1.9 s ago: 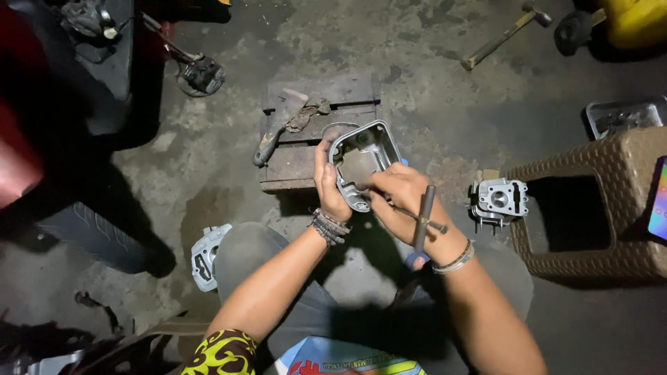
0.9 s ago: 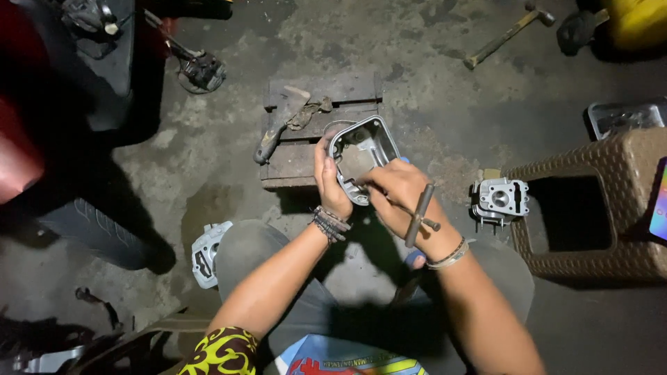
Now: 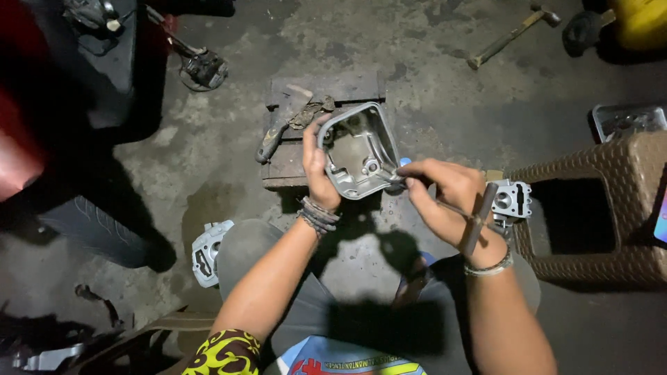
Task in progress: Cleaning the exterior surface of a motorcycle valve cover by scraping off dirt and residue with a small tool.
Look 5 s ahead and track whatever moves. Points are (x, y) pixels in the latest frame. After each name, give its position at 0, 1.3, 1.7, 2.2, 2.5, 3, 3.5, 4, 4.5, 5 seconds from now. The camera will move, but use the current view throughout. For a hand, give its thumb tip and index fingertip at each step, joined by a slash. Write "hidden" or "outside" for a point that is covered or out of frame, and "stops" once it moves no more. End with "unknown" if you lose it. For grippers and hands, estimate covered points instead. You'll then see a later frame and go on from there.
silver motorcycle valve cover: (359, 150) (374, 165) (379, 169) (378, 170) (374, 169) (366, 161) (366, 162) (366, 159) (362, 162) (358, 155)
metal T-handle scraping tool: (454, 209) (438, 227) (428, 219) (446, 205) (436, 209) (425, 227) (426, 207) (440, 202) (426, 208) (424, 206)
left hand: (318, 150)/(326, 114) (337, 152)/(356, 119) (347, 154)/(364, 124) (345, 156)/(363, 125) (342, 154)/(358, 124) (332, 150)/(347, 119) (341, 154)/(346, 123) (346, 155)/(344, 122) (341, 161)/(338, 121) (338, 157)/(331, 120)
right hand: (421, 177)/(402, 176) (408, 188)/(393, 183) (402, 185)/(386, 182) (407, 175)/(392, 174) (402, 183)/(387, 179) (396, 184)/(383, 181) (402, 175)/(387, 170) (413, 175)/(399, 169) (404, 180)/(385, 168) (394, 177)/(380, 170)

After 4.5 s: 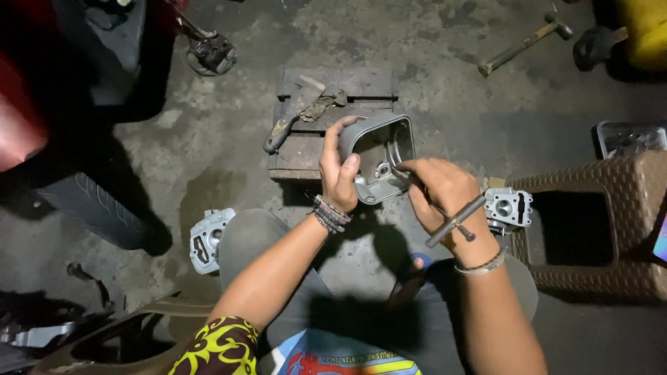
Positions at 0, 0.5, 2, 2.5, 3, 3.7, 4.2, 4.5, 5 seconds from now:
silver motorcycle valve cover: (377, 158) (374, 152) (370, 148) (365, 140) (365, 139) (367, 136) (394, 139) (445, 149) (468, 164)
metal T-handle scraping tool: (440, 209) (438, 207) (449, 213) (470, 209) (448, 222) (434, 189) (464, 155) (568, 174) (575, 194)
left hand: (357, 156)/(355, 116) (354, 152)/(348, 114) (339, 157)/(334, 110) (332, 140)/(331, 108) (336, 139)/(331, 109) (344, 135)/(334, 112) (376, 133)/(363, 121) (422, 136)/(411, 129) (444, 152)/(443, 133)
right hand: (419, 180)/(401, 166) (409, 175)/(395, 168) (421, 171)/(406, 167) (443, 168)/(426, 163) (409, 180)/(392, 175) (402, 185)/(399, 181) (439, 162)/(439, 160) (518, 163)/(509, 165) (555, 162)/(543, 147)

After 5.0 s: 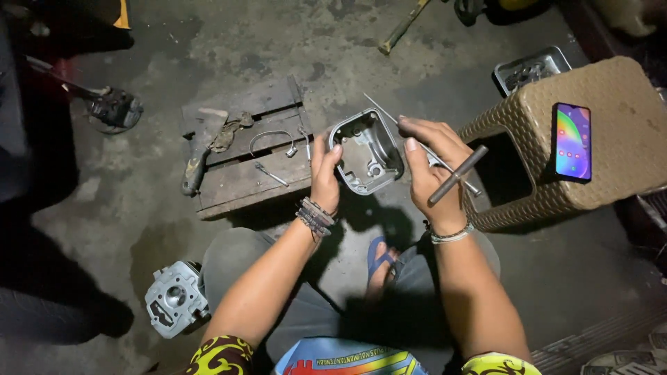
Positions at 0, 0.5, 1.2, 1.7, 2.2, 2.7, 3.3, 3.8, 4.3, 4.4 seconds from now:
silver motorcycle valve cover: (366, 151) (368, 152) (348, 126) (356, 129) (336, 119) (334, 121) (379, 148) (343, 149) (316, 134) (317, 134)
metal T-handle scraping tool: (435, 156) (426, 163) (419, 161) (457, 156) (445, 129) (422, 153) (449, 145) (420, 139) (382, 196) (378, 204)
left hand: (340, 147)/(337, 129) (351, 154)/(337, 120) (360, 158)/(333, 116) (359, 162)/(353, 126) (346, 150)/(329, 119) (346, 153)/(319, 114) (384, 208)/(354, 149) (320, 155)/(313, 130) (326, 152)/(297, 148) (327, 154)/(297, 150)
right hand: (411, 133)/(398, 123) (405, 140)/(391, 132) (395, 136)/(385, 134) (427, 143)/(414, 141) (438, 123)/(429, 119) (414, 126)/(400, 103) (435, 127)/(430, 126) (412, 116)/(394, 102) (360, 164)/(343, 153) (353, 172)/(334, 161)

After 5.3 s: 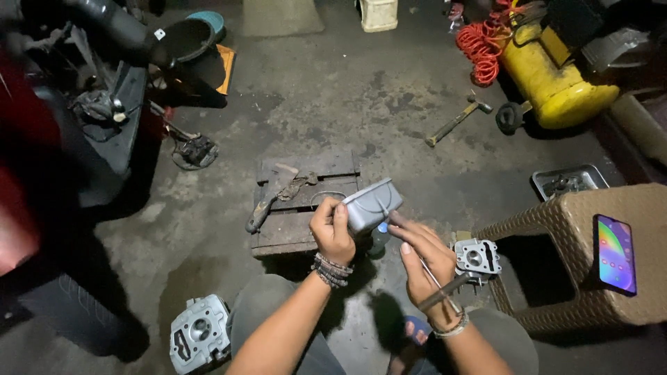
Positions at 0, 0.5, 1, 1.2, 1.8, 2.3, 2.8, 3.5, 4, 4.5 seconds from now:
metal T-handle scraping tool: (426, 270) (423, 273) (424, 274) (424, 272) (416, 279) (420, 284) (418, 278) (417, 276) (419, 278) (434, 266)
left hand: (340, 208)/(347, 213) (335, 207)/(342, 213) (340, 208)/(346, 217) (341, 209)/(346, 215) (348, 205)/(352, 213) (339, 200)/(345, 208) (343, 204)/(348, 215) (343, 203)/(349, 211) (331, 195)/(338, 213) (323, 196)/(328, 211)
right hand: (401, 249)/(389, 231) (399, 251)/(388, 233) (397, 257)/(382, 244) (398, 255)/(383, 243) (392, 256)/(377, 243) (388, 262)/(375, 252) (392, 257)/(379, 246) (392, 257)/(378, 246) (396, 248)/(376, 246) (412, 234)/(394, 231)

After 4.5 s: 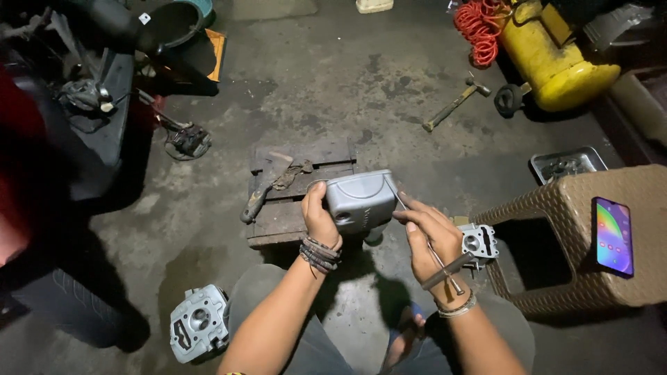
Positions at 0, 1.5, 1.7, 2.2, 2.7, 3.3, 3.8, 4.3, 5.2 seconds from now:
silver motorcycle valve cover: (361, 201) (367, 204) (376, 205) (375, 206) (370, 203) (366, 201) (349, 201) (344, 202) (323, 204)
metal T-handle scraping tool: (434, 253) (428, 255) (414, 268) (413, 267) (409, 267) (413, 264) (392, 279) (374, 281) (359, 277)
left hand: (320, 183)/(326, 198) (329, 184)/(337, 194) (341, 189)/(346, 202) (343, 187)/(350, 209) (335, 185)/(360, 195) (343, 188)/(354, 184) (323, 184)/(339, 187) (315, 185)/(336, 187) (294, 189)/(311, 190)
right hand: (411, 221)/(393, 218) (408, 222)/(393, 218) (391, 232)/(373, 230) (390, 235)/(371, 231) (379, 235)/(365, 233) (382, 233)/(368, 233) (362, 247)/(353, 243) (344, 252)/(340, 237) (331, 245)/(321, 235)

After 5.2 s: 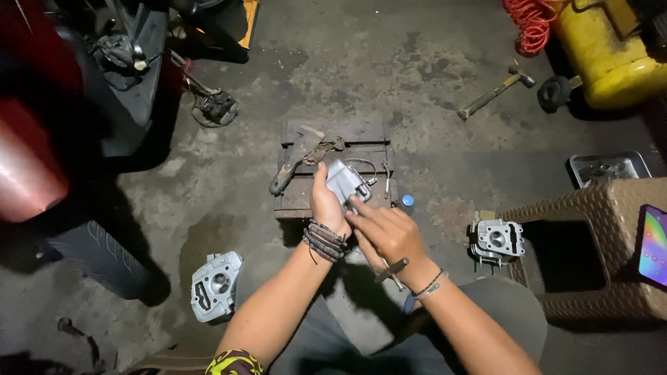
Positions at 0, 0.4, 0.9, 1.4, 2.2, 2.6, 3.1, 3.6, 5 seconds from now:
silver motorcycle valve cover: (347, 183) (354, 184) (354, 182) (367, 179) (369, 180) (369, 181) (367, 183) stops
metal T-handle scraping tool: (384, 261) (384, 262) (389, 253) (390, 259) (393, 254) (393, 254) (395, 250) (393, 262) (396, 257)
left hand: (319, 165)/(336, 169) (326, 167)/(341, 171) (327, 166)/(340, 167) (338, 170)/(351, 170) (345, 168)/(351, 168) (344, 169)/(350, 171) (345, 169)/(356, 171) (343, 167)/(354, 170) (339, 162)/(352, 166)
right hand: (357, 226)/(348, 215) (361, 225)/(349, 215) (373, 217)/(363, 205) (371, 225)/(360, 214) (376, 219)/(366, 208) (377, 218)/(368, 205) (381, 217)/(370, 203) (373, 228)/(362, 214) (378, 223)/(369, 208)

